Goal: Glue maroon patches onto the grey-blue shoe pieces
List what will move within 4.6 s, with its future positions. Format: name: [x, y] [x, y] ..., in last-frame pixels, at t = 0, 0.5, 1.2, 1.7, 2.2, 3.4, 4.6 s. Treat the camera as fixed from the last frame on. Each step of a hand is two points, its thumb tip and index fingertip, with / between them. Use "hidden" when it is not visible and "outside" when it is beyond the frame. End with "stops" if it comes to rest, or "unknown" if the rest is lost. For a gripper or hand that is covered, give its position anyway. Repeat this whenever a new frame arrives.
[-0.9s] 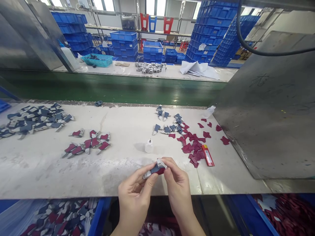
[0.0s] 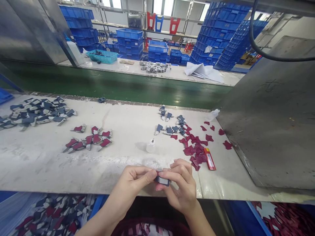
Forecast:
grey-blue shoe piece with maroon patch: [161, 179] [159, 181] [108, 146] stops
grey-blue shoe piece: [168, 131] [168, 131] [168, 131] [166, 131] [178, 150] [149, 161] [150, 161]
translucent glue bottle: [151, 146] [151, 146] [151, 146] [151, 146] [151, 146] [172, 166] [174, 164]
left hand: [159, 169]/[163, 185] [161, 174]/[163, 183] [108, 150]/[108, 145] [118, 148]/[118, 142] [160, 169]/[153, 154] [145, 164]/[149, 161] [146, 164]/[149, 161]
right hand: [159, 182]/[159, 174] [159, 180]/[160, 180] [172, 138]/[170, 128] [166, 134]/[165, 129] [179, 159]/[173, 146] [164, 162]/[166, 159] [167, 161]/[168, 157]

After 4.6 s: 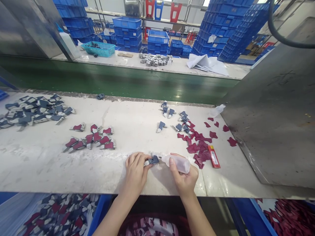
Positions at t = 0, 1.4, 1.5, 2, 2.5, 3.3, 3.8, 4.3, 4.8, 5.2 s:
grey-blue shoe piece: [153, 161] [151, 161] [152, 161] [152, 161] [153, 161] [152, 160] [150, 160] [152, 161] [158, 165] [158, 167]
translucent glue bottle: [178, 163] [173, 166] [173, 166] [173, 167] [181, 168] [164, 145] stops
maroon patch: [192, 149] [192, 149] [192, 149] [192, 149] [192, 149] [192, 149] [192, 150] [183, 155] [160, 167] [159, 169]
left hand: [149, 163]/[151, 160] [148, 163]/[151, 160] [148, 163]/[152, 160] [147, 163]/[152, 160] [149, 163]/[151, 160] [149, 163]/[150, 159] [148, 164]/[146, 159] [152, 166]/[149, 156] [156, 172]/[154, 159] [158, 173]/[156, 161]
right hand: [171, 160]/[171, 156] [165, 163]/[165, 159] [165, 163]/[165, 159] [167, 164]/[165, 162] [174, 164]/[173, 163] [162, 151]/[171, 136] [191, 146]/[190, 148] [185, 153]/[185, 155] [165, 166]/[165, 167] [164, 167]/[165, 166]

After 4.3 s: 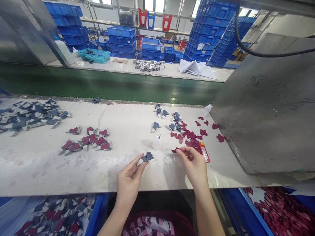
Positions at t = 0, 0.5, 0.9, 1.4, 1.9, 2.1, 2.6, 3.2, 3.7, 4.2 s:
grey-blue shoe piece: [146, 158] [151, 160] [151, 162] [152, 163] [155, 167] [154, 166] [154, 165] [155, 165] [157, 176] [158, 177]
maroon patch: [176, 151] [153, 162] [153, 164] [152, 166] [156, 171] [156, 169] [158, 166] [156, 164] [156, 173] [156, 174]
left hand: [146, 163]/[144, 154] [150, 167]/[148, 156] [152, 168]/[150, 158] [153, 167]/[152, 160] [154, 172]/[153, 164] [155, 171]/[153, 162] [153, 171]/[152, 163] [149, 170]/[152, 160] [155, 175]/[160, 168] [157, 175]/[159, 169]
right hand: [177, 149]/[177, 152] [158, 161]/[158, 162] [157, 162]/[158, 161] [158, 164]/[157, 164] [159, 167]/[156, 163] [162, 167]/[156, 158] [156, 167]/[154, 157] [153, 174]/[161, 153] [161, 173]/[156, 175] [156, 177]/[161, 177]

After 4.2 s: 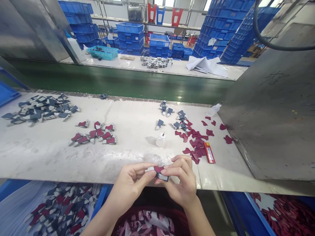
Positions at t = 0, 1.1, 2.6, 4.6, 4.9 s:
grey-blue shoe piece: [160, 173] [155, 162] [102, 159] stops
grey-blue shoe piece: [160, 124] [160, 124] [155, 137] hidden [158, 145]
translucent glue bottle: [161, 140] [161, 140] [189, 159] hidden [180, 157]
left hand: [159, 171]/[162, 165] [157, 164]/[157, 157] [146, 137]/[148, 139] unknown
right hand: [159, 173]/[163, 174] [160, 164]/[158, 158] [178, 156]/[185, 148] unknown

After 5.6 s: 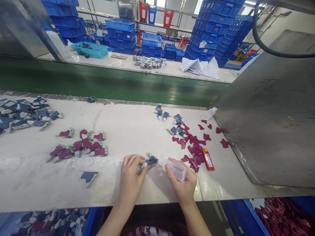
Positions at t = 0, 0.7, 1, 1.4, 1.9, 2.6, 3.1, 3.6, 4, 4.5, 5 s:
grey-blue shoe piece: [150, 162] [150, 161] [150, 161] [150, 161] [150, 162] [150, 162] [151, 162] [150, 162] [146, 158] [146, 163] [158, 173]
translucent glue bottle: [174, 170] [176, 169] [177, 171] [180, 174] [170, 175] [168, 175] [176, 174] [188, 168] [162, 149] stops
maroon patch: [185, 159] [185, 159] [185, 159] [185, 159] [185, 159] [185, 159] [185, 159] [185, 159] [185, 159] [183, 161] [159, 178]
left hand: [148, 163]/[146, 165] [149, 163]/[146, 166] [149, 164]/[145, 166] [149, 164]/[146, 166] [149, 165]/[147, 165] [148, 165]/[147, 165] [150, 165]/[148, 165] [150, 164]/[147, 165] [146, 161]/[142, 159] [145, 166]/[139, 162] [156, 179]/[151, 175]
right hand: [168, 166]/[168, 160] [169, 165]/[169, 160] [170, 166]/[171, 162] [173, 168]/[173, 165] [164, 170]/[165, 165] [163, 170]/[163, 167] [171, 169]/[170, 167] [183, 163]/[184, 159] [156, 154]/[165, 139] [183, 157]/[183, 160] [167, 176]/[166, 177]

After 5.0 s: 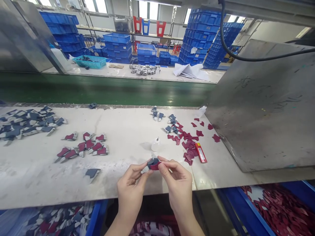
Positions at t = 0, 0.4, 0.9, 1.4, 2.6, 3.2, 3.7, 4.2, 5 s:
grey-blue shoe piece: [153, 163] [153, 167] [155, 169] [157, 173] [157, 166] [158, 182] [158, 182] [155, 179] [154, 178]
maroon patch: [154, 167] [154, 170] [158, 173] [161, 178] [157, 170] [157, 177] [160, 178] [158, 180] [156, 178]
left hand: [151, 168]/[147, 167] [154, 173]/[149, 171] [155, 174]/[153, 164] [160, 177]/[157, 169] [155, 176]/[155, 165] [157, 178]/[161, 174] [157, 178]/[161, 176] [157, 177]/[158, 169] [153, 175]/[153, 171]
right hand: [160, 164]/[159, 165] [159, 168]/[159, 169] [161, 171]/[162, 164] [164, 174]/[161, 166] [159, 165]/[156, 162] [157, 180]/[157, 177] [157, 181]/[161, 174] [162, 181]/[157, 190] [160, 176]/[156, 184]

